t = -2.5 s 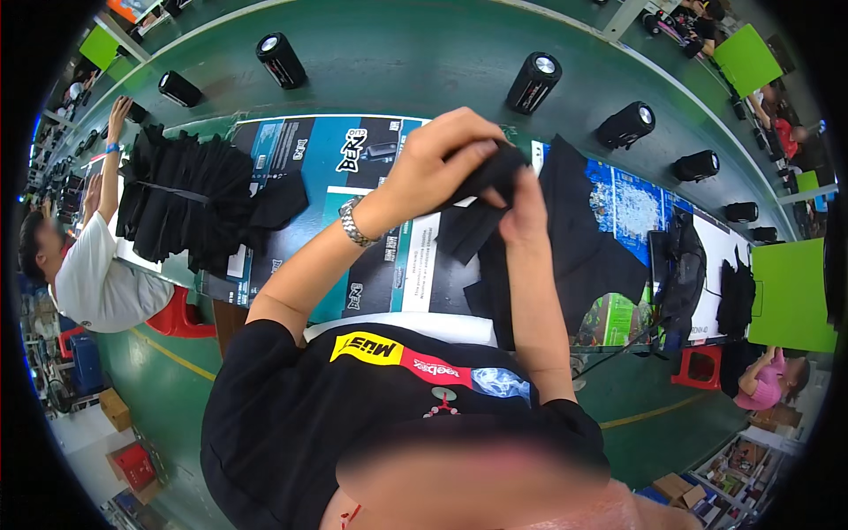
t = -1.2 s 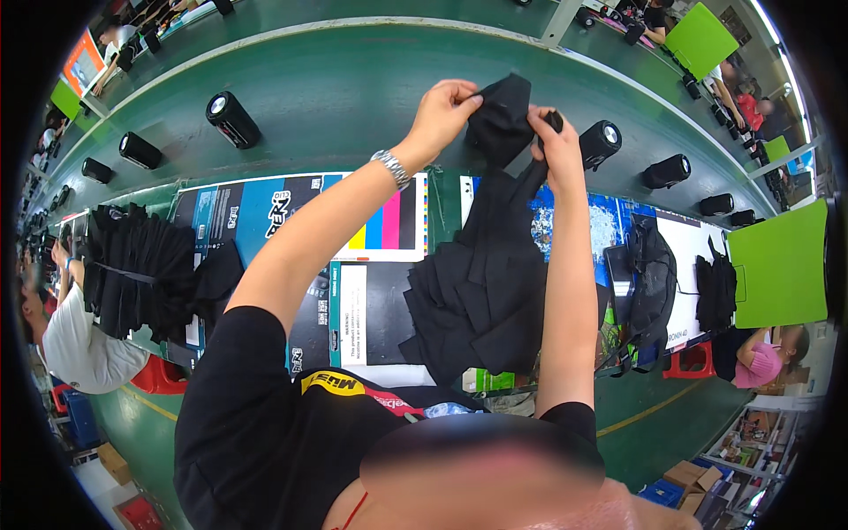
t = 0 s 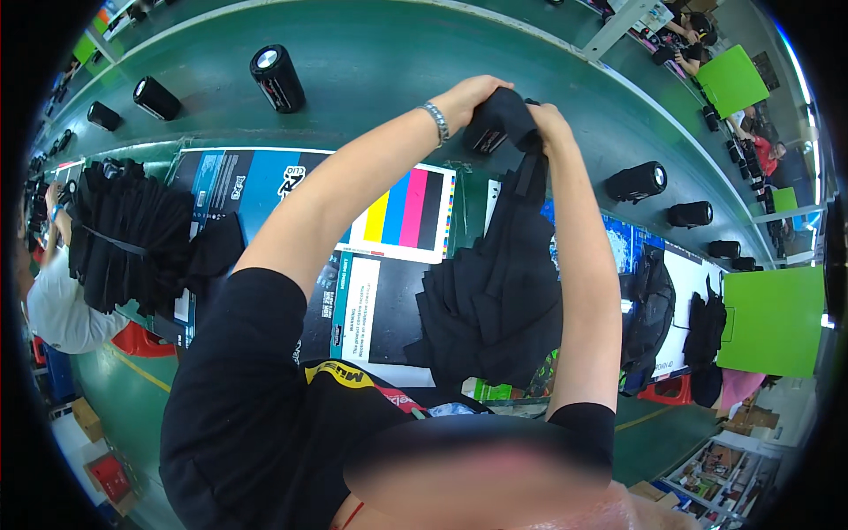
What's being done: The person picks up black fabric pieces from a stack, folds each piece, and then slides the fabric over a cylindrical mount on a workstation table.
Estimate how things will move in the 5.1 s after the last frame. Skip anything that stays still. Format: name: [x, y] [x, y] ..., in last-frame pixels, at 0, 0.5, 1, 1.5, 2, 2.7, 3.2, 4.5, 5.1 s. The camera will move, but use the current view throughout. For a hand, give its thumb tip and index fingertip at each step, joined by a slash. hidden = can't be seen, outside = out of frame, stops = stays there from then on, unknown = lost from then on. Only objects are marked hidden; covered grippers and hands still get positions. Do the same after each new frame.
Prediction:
black cylindrical speaker: [493, 123] [506, 127] [496, 113] [512, 98] [496, 106] [501, 103] [519, 112] [585, 132] [585, 132]
black fabric sleeve: [505, 117] [498, 134] [493, 120] [502, 94] [487, 112] [508, 91] [522, 103] [581, 134] [581, 134]
black fabric sleeve: [531, 170] [518, 177] [520, 161] [524, 164] [510, 164] [524, 166] hidden [423, 212] [420, 223]
left hand: [518, 78]/[517, 95] [488, 110]/[481, 103] [476, 49]/[519, 78] [459, 44]/[468, 49] [515, 71]/[509, 72] [532, 69]/[531, 66] [513, 50]/[537, 72] [398, 185]/[407, 183] [376, 188]/[374, 171]
right hand: [516, 106]/[523, 118] [520, 130]/[518, 138] [519, 113]/[529, 122] [506, 103]/[556, 79] [494, 92]/[525, 87] [503, 96]/[525, 101] [549, 67]/[535, 73] [423, 153]/[419, 143] [416, 178]/[424, 167]

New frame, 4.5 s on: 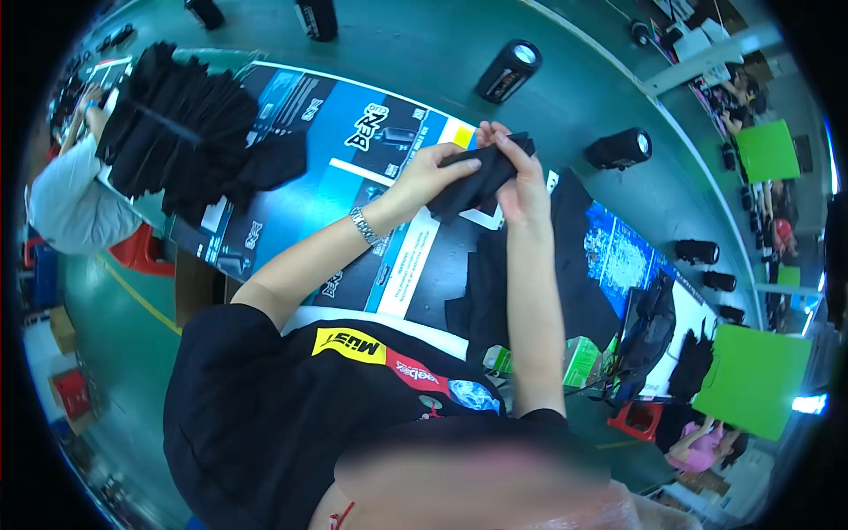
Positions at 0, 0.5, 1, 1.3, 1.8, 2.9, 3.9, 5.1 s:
black cylindrical speaker: [509, 70] [509, 70] [509, 70] [509, 70] [509, 70] [509, 70] [587, 138] [569, 120]
black fabric sleeve: [477, 175] [469, 185] [415, 143] [456, 140] [490, 140] [554, 117] [556, 137] [549, 121]
black fabric sleeve: [488, 188] [478, 199] [492, 188] [470, 207] [504, 197] [566, 159] [562, 185] [565, 181]
left hand: [474, 157]/[477, 157] [450, 153]/[450, 137] [415, 120]/[419, 122] [433, 128]/[456, 133] [494, 123]/[503, 118] [548, 94]/[546, 103] [577, 107]/[572, 102] [580, 92]/[563, 88]
right hand: [504, 135]/[499, 124] [487, 156]/[494, 148] [502, 151]/[504, 163] [474, 154]/[470, 158] [517, 140]/[526, 133] [577, 115]/[573, 122] [581, 151]/[584, 148] [561, 114]/[591, 116]

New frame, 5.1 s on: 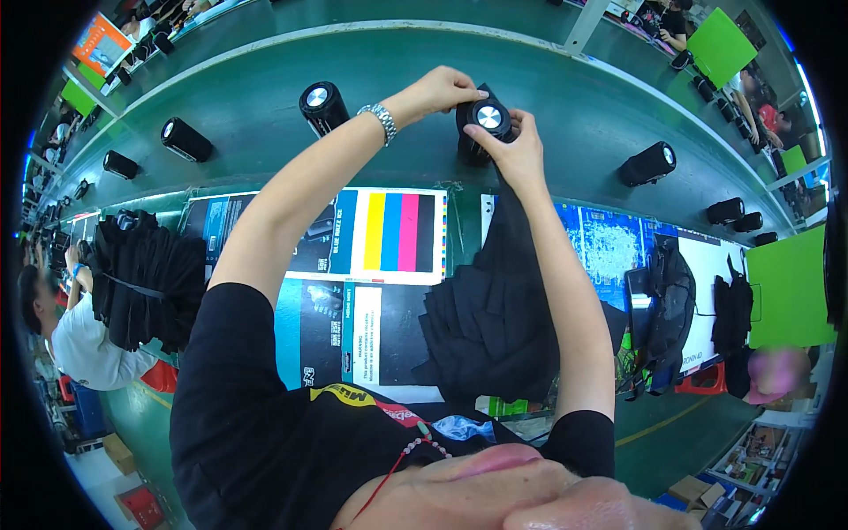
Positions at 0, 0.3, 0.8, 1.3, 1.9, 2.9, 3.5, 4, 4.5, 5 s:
black cylindrical speaker: [482, 130] [493, 130] [507, 128] [524, 136] [587, 157] stops
black cylindrical speaker: [325, 107] [325, 107] [325, 107] [325, 107] [325, 107] [325, 107] [325, 107] [325, 107] [325, 107] [460, 130]
black fabric sleeve: [477, 135] [496, 120] [510, 118] [521, 144] [584, 160] stops
black fabric sleeve: [507, 192] [525, 184] [574, 170] [523, 187] [572, 176] [376, 247] [392, 253] [456, 103] [475, 109] [488, 118]
left hand: [485, 94]/[471, 98] [518, 94]/[503, 90] [487, 48]/[495, 61] [495, 90]/[523, 111] [426, 137]/[444, 142] [367, 215]/[379, 203] [377, 222]/[397, 220] [432, 88]/[436, 77] [455, 91]/[452, 100] [484, 88]/[491, 95]
right hand: [470, 128]/[509, 112] [488, 117]/[517, 111] [552, 111]/[553, 114] [534, 99]/[525, 104] [620, 140]/[580, 130] [389, 224]/[391, 213] [408, 219]/[402, 208] [491, 91]/[491, 87] [495, 107]/[494, 114] [513, 124]/[509, 127]

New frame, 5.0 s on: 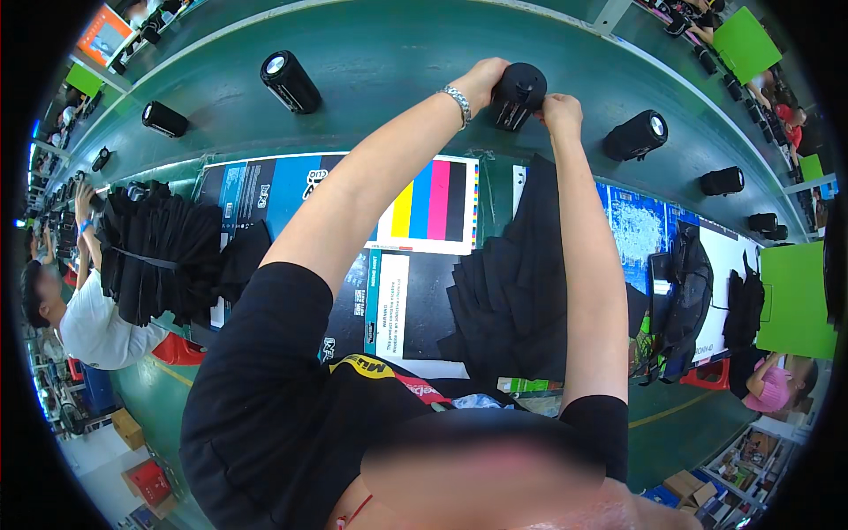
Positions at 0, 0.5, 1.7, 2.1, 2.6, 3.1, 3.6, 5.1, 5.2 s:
black cylindrical speaker: [514, 99] [540, 104] [475, 94] [505, 103] [555, 114] [556, 115] [540, 125] [548, 200] [548, 200]
black fabric sleeve: [518, 93] [534, 113] [475, 96] [498, 113] [549, 101] [544, 116] [539, 129] [538, 210] [538, 210]
black fabric sleeve: [245, 254] [245, 254] [245, 254] [245, 254] [245, 254] [245, 254] [245, 254] [359, 222] [354, 224]
black fabric sleeve: hidden hidden hidden hidden hidden hidden hidden [463, 236] [461, 254]
left hand: [515, 62]/[523, 70] [519, 89]/[513, 86] [465, 100]/[464, 73] [500, 80]/[493, 81] [538, 77]/[525, 69] [511, 54]/[542, 77] [512, 100]/[509, 102] [343, 200]/[359, 196] [336, 196]/[351, 193]
right hand: [542, 100]/[538, 103] [552, 118]/[552, 118] [494, 92]/[520, 71] [496, 100]/[532, 85] [505, 90]/[519, 86] [571, 58]/[528, 66] [567, 106]/[549, 95] [490, 183]/[480, 197] [479, 196]/[472, 217]

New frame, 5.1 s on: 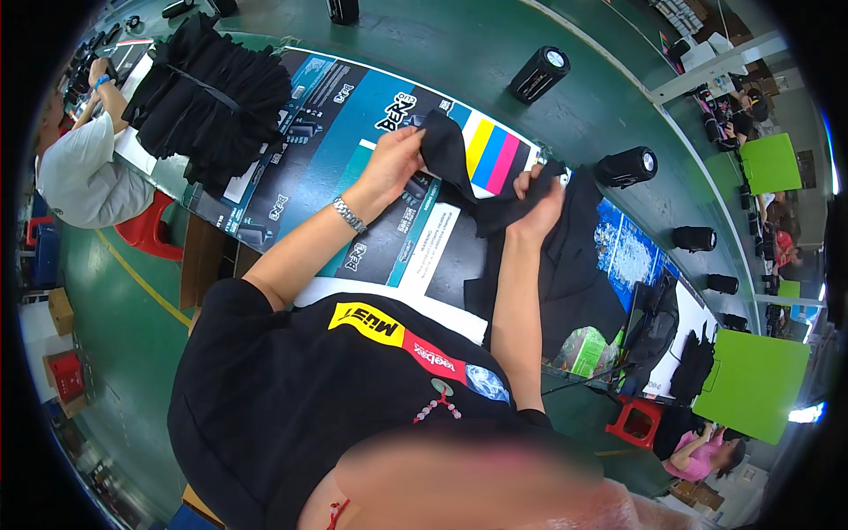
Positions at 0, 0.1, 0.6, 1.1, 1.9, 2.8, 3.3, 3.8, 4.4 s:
black cylindrical speaker: [539, 74] [539, 74] [539, 74] [539, 74] [539, 74] [539, 74] [601, 117] [592, 117] [615, 103]
black fabric sleeve: [445, 150] [441, 150] [477, 156] [489, 170] [580, 125] [536, 93] [579, 122] [571, 124] [591, 105]
black fabric sleeve: [517, 203] [517, 214] [495, 186] [535, 196] [596, 164] [554, 143] [580, 168] [570, 170] [576, 174]
left hand: [429, 128]/[442, 132] [425, 122]/[437, 127] [457, 137]/[478, 149] [468, 118]/[481, 114] [576, 98]/[579, 99] [529, 76]/[531, 86] [582, 99]/[585, 109] [562, 101]/[555, 100] [563, 57]/[575, 67]
right hand: [555, 170]/[544, 177] [551, 173]/[538, 188] [472, 172]/[494, 158] [523, 176]/[517, 163] [609, 127]/[609, 124] [563, 95]/[560, 105] [595, 131]/[588, 133] [581, 133]/[580, 137] [612, 117]/[595, 121]

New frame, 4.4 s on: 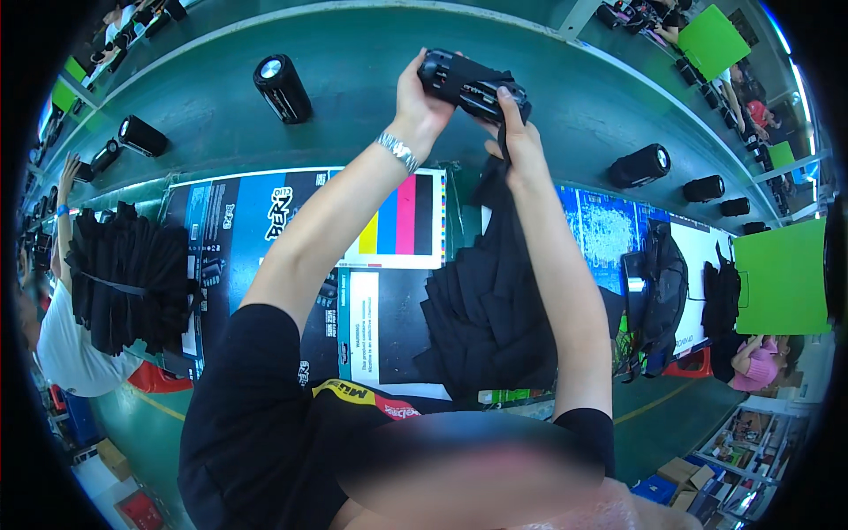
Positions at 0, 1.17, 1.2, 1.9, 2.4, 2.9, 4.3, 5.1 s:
black cylindrical speaker: [473, 87] [469, 90] [468, 91] [483, 94] [500, 99] [543, 112] stops
black fabric sleeve: [476, 87] [472, 81] [472, 82] [486, 88] [499, 106] [541, 116] stops
black fabric sleeve: [496, 175] [505, 149] [505, 151] hidden hidden [457, 183] [421, 173] [449, 83]
left hand: [420, 49]/[442, 51] [492, 55]/[478, 51] [490, 54]/[476, 51] [479, 36]/[500, 56] [470, 52]/[492, 73] [452, 187]/[446, 156] [391, 142]/[405, 148] [420, 67]/[423, 71]
right hand: [506, 89]/[493, 100] [470, 84]/[485, 81] [468, 85]/[484, 80] [513, 53]/[496, 58] [539, 82]/[526, 93] [510, 127]/[454, 129] [457, 129]/[460, 131] [468, 77]/[462, 78]

